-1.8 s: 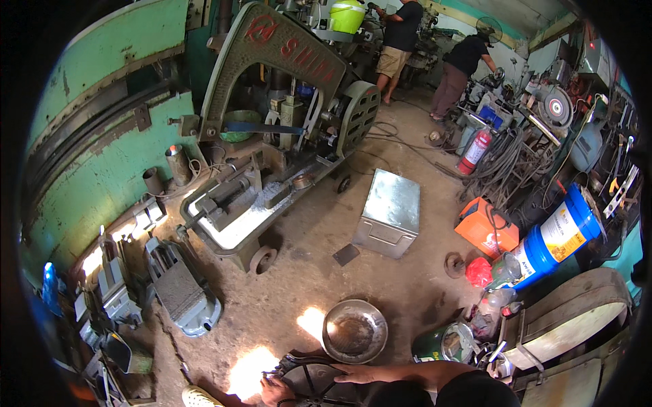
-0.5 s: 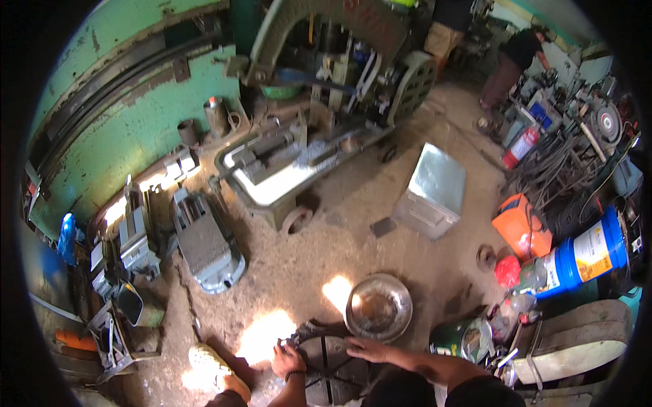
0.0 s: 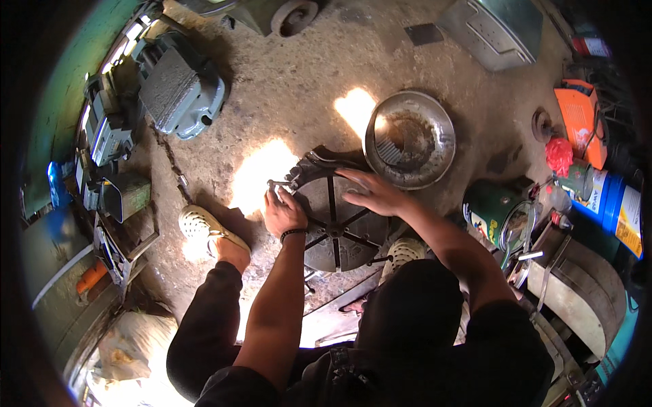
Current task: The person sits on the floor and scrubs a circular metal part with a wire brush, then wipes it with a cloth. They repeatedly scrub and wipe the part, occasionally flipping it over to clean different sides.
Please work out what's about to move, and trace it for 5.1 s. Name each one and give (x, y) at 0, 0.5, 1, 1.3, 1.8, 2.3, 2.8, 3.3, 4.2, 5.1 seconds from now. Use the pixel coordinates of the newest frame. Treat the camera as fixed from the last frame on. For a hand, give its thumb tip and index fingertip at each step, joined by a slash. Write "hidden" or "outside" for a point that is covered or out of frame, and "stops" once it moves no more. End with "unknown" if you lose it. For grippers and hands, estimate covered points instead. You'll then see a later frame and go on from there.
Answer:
gray sandpaper sheet: hidden hidden (375, 191) (366, 184) (376, 193) (369, 192) (373, 190) (352, 179) (340, 179) (343, 178)
left hand: (282, 190)/(272, 185) (278, 190)/(268, 192) (268, 191)/(260, 191) (267, 193)/(259, 193) (269, 192)/(262, 191) (270, 191)/(265, 193) (275, 193)/(266, 189) (275, 191)/(269, 190) (274, 191)/(271, 192) (280, 193)/(274, 191)
right hand: (344, 200)/(340, 173) (358, 176)/(338, 172) (369, 220)/(364, 186) (369, 218)/(362, 184) (365, 221)/(364, 182) (366, 225)/(365, 187) (369, 215)/(361, 181) (352, 209)/(343, 175) (339, 202)/(330, 172) (335, 197)/(325, 176)

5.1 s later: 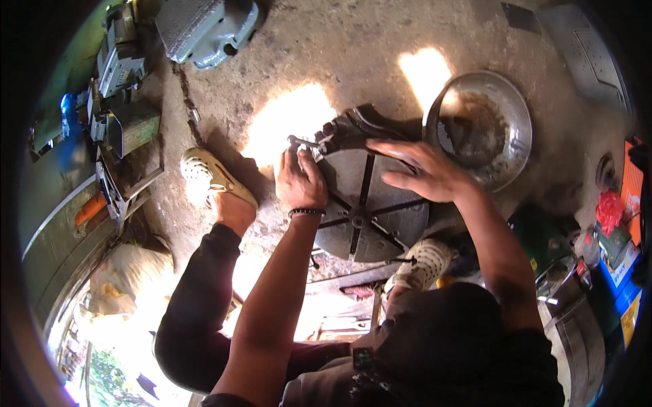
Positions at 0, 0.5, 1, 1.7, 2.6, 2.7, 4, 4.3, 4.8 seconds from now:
gray sandpaper sheet: (389, 158) (392, 160) (419, 196) (417, 193) (416, 200) (414, 195) (416, 198) (391, 164) (412, 181)
left hand: (304, 154)/(299, 149) (301, 151)/(300, 152) (295, 151)/(291, 150) (291, 151)/(290, 152) (290, 154)/(285, 150) (290, 152)/(284, 148) (295, 149)/(293, 150) stops
right hand: (373, 182)/(366, 147) (387, 198)/(388, 147) (405, 227)/(413, 174) (401, 230)/(414, 174) (405, 236)/(412, 179) (400, 226)/(407, 171) (402, 229)/(414, 172) (385, 206)/(389, 152) (400, 225)/(407, 164)

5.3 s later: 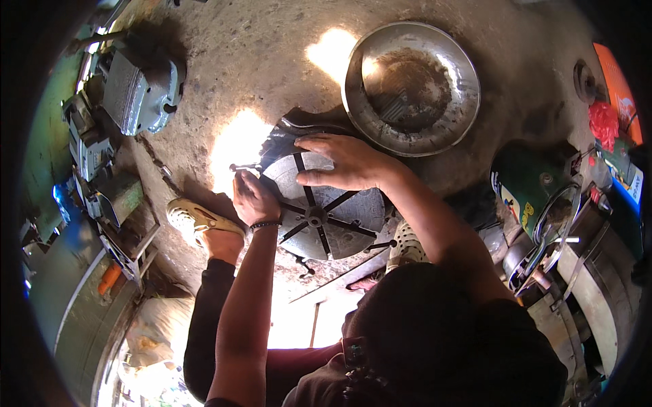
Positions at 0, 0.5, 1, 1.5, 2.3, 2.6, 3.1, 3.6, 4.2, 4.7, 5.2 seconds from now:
gray sandpaper sheet: (316, 149) (355, 172) (422, 192) (461, 162) (461, 162) (461, 162) (461, 162) hidden hidden hidden hidden
dark cloth rag: (471, 205) (471, 205) (471, 205) (471, 205) (480, 210) (476, 205) (405, 151) (357, 158) (343, 133) (234, 170) (242, 144)
left hand: (245, 170)/(248, 171) (241, 174)/(243, 174) (237, 175)/(241, 176) (235, 174)/(231, 173) (226, 171)/(226, 169) (224, 175)/(222, 176) (237, 175)/(241, 178) (240, 175)/(242, 176) (247, 176)/(244, 170) (255, 173)/(246, 167) (257, 176)/(247, 166)
right hand: (311, 186)/(313, 141) (349, 213)/(340, 155) (426, 194)/(424, 181) (459, 202)/(482, 180) (433, 222)/(451, 197) (439, 215)/(470, 197) (390, 167)/(389, 142) (354, 184)/(346, 149) (377, 167)/(358, 150) (290, 168)/(279, 161) (316, 131)/(312, 120)

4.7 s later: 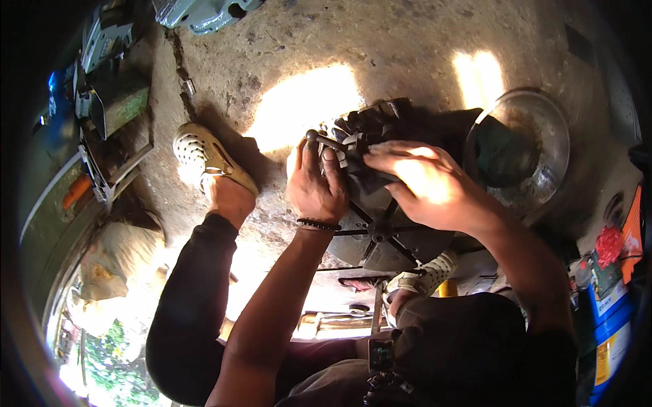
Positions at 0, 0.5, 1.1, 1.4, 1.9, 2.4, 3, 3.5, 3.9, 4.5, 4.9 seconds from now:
dark cloth rag: (373, 173) (384, 133) (431, 150) (406, 142) (384, 142) (339, 158) (333, 180) (520, 290) (501, 247) (495, 243) (471, 276)
ball-tipped metal locking lever: (327, 141) (327, 141) (327, 141) (331, 140) (343, 131) (342, 125) stops
left hand: (329, 148)/(312, 131) (335, 155)/(320, 132) (338, 159)/(314, 131) (337, 163)/(316, 136) (349, 167)/(344, 137) (330, 169)/(319, 132) (326, 163)/(315, 130) (317, 142)/(309, 118) (310, 135)/(301, 114) (313, 136)/(304, 117) (323, 139)/(314, 121)
right hand: (392, 175)/(380, 158) (439, 151)/(433, 131) (475, 165)/(459, 158) (451, 160)/(436, 152) (420, 175)/(416, 149) (394, 178)/(376, 154) (397, 180)/(373, 164) (522, 269)/(526, 258) (480, 246)/(501, 235) (482, 245)/(497, 238) (472, 260)/(492, 244)

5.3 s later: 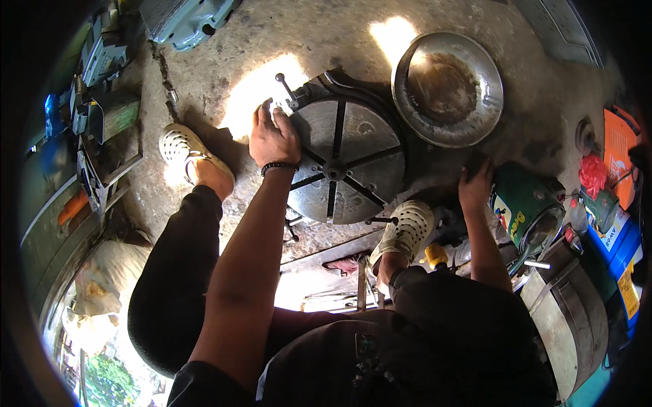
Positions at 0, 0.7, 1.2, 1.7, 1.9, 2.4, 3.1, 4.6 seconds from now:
gray sandpaper sheet: (474, 165) (420, 111) (339, 94) (338, 82) (311, 86) (302, 90) (308, 85) (313, 83)
left hand: (277, 110)/(271, 101) (278, 111)/(272, 100) (283, 114)/(278, 100) (283, 123)/(276, 113) (291, 131)/(280, 122) (299, 133)/(287, 126) stops
right hand: (464, 170)/(490, 158) (424, 106)/(422, 94) (339, 112)/(342, 88) (320, 87)/(340, 59) (305, 103)/(317, 67) (305, 104)/(299, 71) (306, 106)/(306, 65) (305, 109)/(307, 67)

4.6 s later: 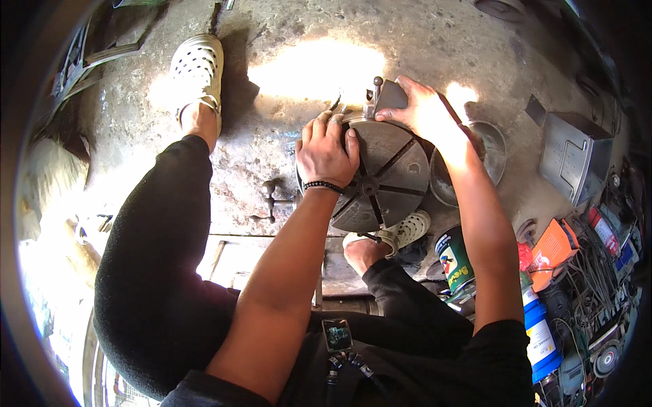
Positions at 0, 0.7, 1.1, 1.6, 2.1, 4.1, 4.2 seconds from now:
gray sandpaper sheet: (391, 99) (377, 97) (389, 99) (376, 96) (385, 95) (382, 99) (385, 100)

